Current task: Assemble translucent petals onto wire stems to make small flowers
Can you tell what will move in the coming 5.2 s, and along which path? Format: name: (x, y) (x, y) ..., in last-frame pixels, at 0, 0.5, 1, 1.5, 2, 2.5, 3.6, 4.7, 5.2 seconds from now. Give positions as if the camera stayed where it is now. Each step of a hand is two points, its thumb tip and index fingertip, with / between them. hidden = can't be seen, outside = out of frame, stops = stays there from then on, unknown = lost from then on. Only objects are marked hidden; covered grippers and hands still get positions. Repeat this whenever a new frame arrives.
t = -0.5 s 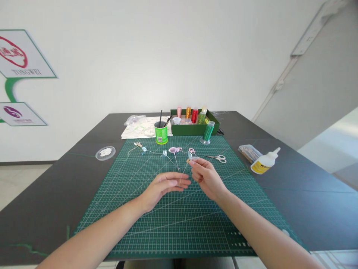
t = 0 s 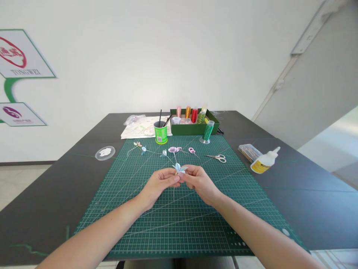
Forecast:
light blue petal flower on wire stem: (179, 170) (180, 170) (179, 168) (176, 164) (177, 169) (186, 186) (183, 176) (176, 167) (177, 167)
left hand: (180, 177)/(183, 177) (179, 177)/(183, 178) (178, 175)/(178, 178) (175, 171)/(174, 173) (175, 174)/(172, 178) (177, 189)/(178, 192) (180, 182)/(175, 184) (177, 173)/(172, 176) (178, 173)/(173, 177)
right hand: (177, 175)/(179, 179) (178, 174)/(180, 178) (178, 172)/(181, 176) (179, 171)/(178, 176) (176, 178)/(176, 183) (181, 171)/(178, 174) (181, 171)/(178, 175) (179, 172)/(173, 173) (177, 172)/(178, 175)

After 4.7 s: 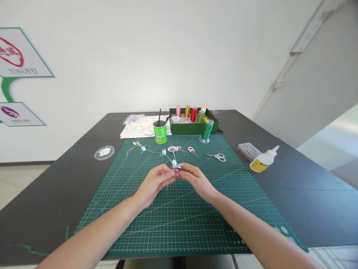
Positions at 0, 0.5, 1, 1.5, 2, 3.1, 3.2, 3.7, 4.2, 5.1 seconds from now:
light blue petal flower on wire stem: (176, 166) (177, 166) (180, 168) (180, 168) (180, 168) (177, 169) (178, 169) (180, 169) (182, 175) (175, 165)
left hand: (176, 172)/(171, 175) (177, 173)/(173, 176) (178, 175)/(177, 175) (180, 176)/(176, 179) (181, 176)/(178, 180) (178, 174)/(180, 179) (178, 175)/(179, 179) (178, 176)/(179, 181) (181, 181)/(181, 187) (174, 170)/(174, 173)
right hand: (178, 171)/(173, 172) (177, 171)/(177, 175) (176, 172)/(179, 175) (176, 172)/(180, 176) (177, 172)/(179, 174) (176, 172)/(178, 177) (176, 172)/(179, 178) (176, 173)/(177, 175) stops

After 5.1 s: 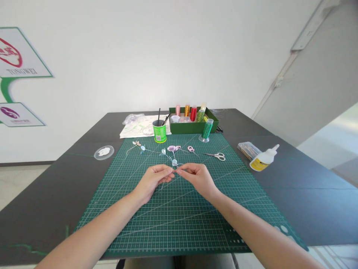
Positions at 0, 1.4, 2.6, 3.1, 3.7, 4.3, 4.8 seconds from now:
light blue petal flower on wire stem: (175, 164) (186, 182) (173, 165) (173, 164) (174, 165) (174, 165) (178, 172)
left hand: (173, 169)/(174, 172) (179, 184)/(181, 186) (170, 170)/(171, 172) (171, 169)/(171, 171) (172, 170)/(172, 171) (172, 170)/(172, 171) (174, 176)/(174, 179)
right hand: (177, 171)/(176, 175) (179, 169)/(177, 171) (175, 176)/(176, 183) (190, 162)/(189, 155) (176, 175)/(170, 173) (178, 170)/(174, 173) (179, 169)/(179, 176)

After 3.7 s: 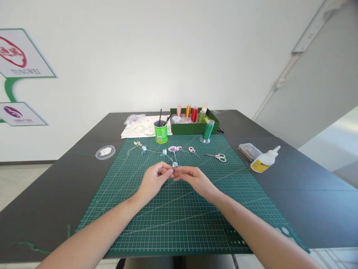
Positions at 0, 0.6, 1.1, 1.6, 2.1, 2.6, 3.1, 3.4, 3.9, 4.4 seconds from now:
light blue petal flower on wire stem: (175, 166) (175, 166) (178, 172) (187, 187) (187, 186) (183, 178) (175, 167) (175, 167) (174, 166) (171, 162)
left hand: (173, 170)/(173, 172) (173, 170)/(173, 172) (175, 176)/(175, 180) (181, 189)/(184, 192) (180, 185)/(184, 187) (178, 181)/(180, 182) (171, 171)/(172, 171) (172, 171)/(172, 171) (172, 170)/(171, 170) (171, 167)/(170, 167)
right hand: (177, 175)/(171, 173) (179, 171)/(175, 173) (180, 170)/(180, 176) (180, 169)/(177, 173) (181, 168)/(178, 170) (180, 170)/(178, 174) (177, 174)/(178, 179) (176, 175)/(176, 180) (178, 171)/(177, 176) (191, 162)/(188, 158)

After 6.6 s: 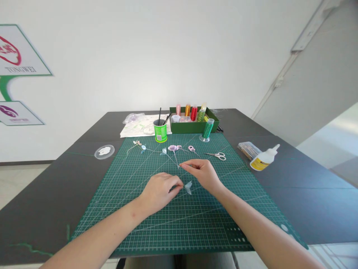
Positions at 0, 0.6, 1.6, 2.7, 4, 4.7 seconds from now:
light blue petal flower on wire stem: (188, 187) (175, 166) (172, 163) (176, 165) stops
left hand: (181, 187)/(182, 190) (173, 171)/(172, 169) (174, 168)/(174, 170) (177, 171)/(176, 176) (181, 174)/(180, 176) (179, 173)/(182, 172)
right hand: (182, 165)/(179, 168) (177, 176)/(177, 181) (187, 161)/(185, 156) (177, 171)/(176, 173) (177, 168)/(178, 172) (176, 171)/(177, 174)

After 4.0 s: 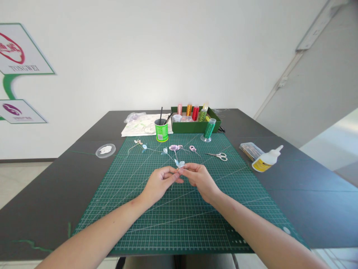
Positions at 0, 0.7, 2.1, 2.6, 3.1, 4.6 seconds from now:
light blue petal flower on wire stem: (180, 166) (178, 167) (177, 167) (186, 183) (189, 185) (183, 170)
left hand: (182, 174)/(181, 176) (180, 173)/(183, 172) (175, 171)/(174, 176) (181, 185)/(180, 191) (183, 189)/(183, 194) (178, 174)/(178, 179)
right hand: (177, 168)/(179, 172) (177, 171)/(178, 174) (176, 176)/(173, 181) (183, 165)/(178, 169) (185, 165)/(180, 168) (180, 169)/(177, 174)

